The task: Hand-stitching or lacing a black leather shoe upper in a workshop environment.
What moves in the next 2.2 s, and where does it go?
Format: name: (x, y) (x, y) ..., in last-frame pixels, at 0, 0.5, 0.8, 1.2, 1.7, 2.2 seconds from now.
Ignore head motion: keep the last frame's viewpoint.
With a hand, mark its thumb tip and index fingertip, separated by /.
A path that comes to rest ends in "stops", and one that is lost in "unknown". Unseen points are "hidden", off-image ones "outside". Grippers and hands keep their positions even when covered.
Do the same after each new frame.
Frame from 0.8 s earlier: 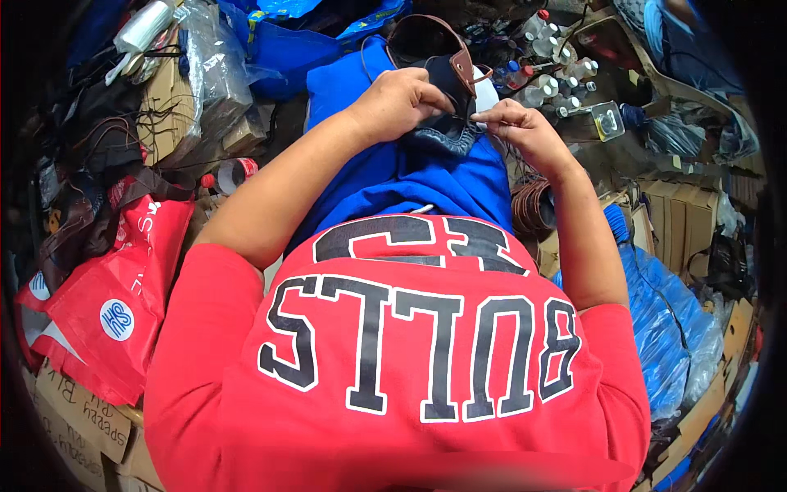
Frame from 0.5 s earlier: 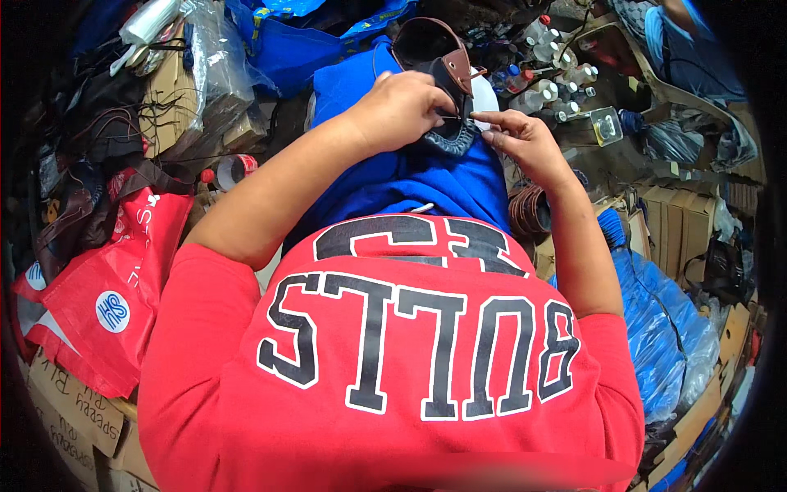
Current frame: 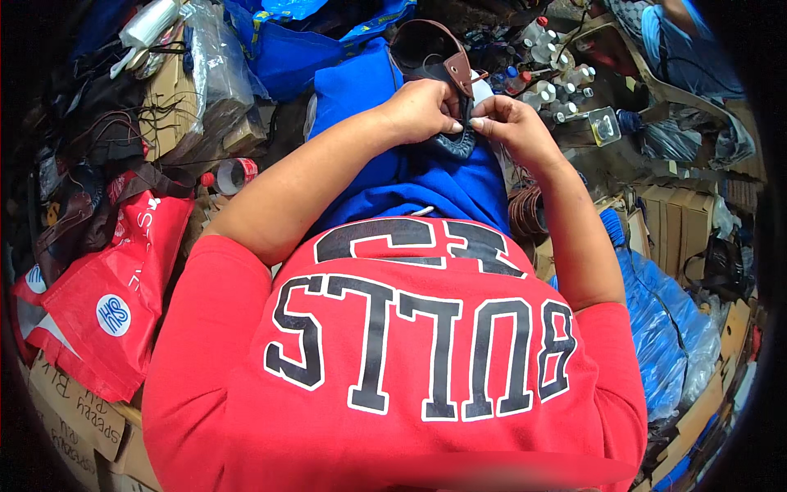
stitching needle with thread: (467, 123) (479, 121) (486, 129) (494, 123) (396, 108) hidden
left hand: (454, 128)/(454, 116) (436, 120)/(434, 116) (447, 120)/(451, 114) (446, 123)/(450, 118) (367, 104)/(372, 101) (454, 155)/(447, 166)
right hand: (473, 124)/(471, 117) (492, 126)/(491, 124) (503, 138)/(506, 142) (515, 101)/(518, 96) (523, 130)/(522, 126) (486, 115)/(485, 121)

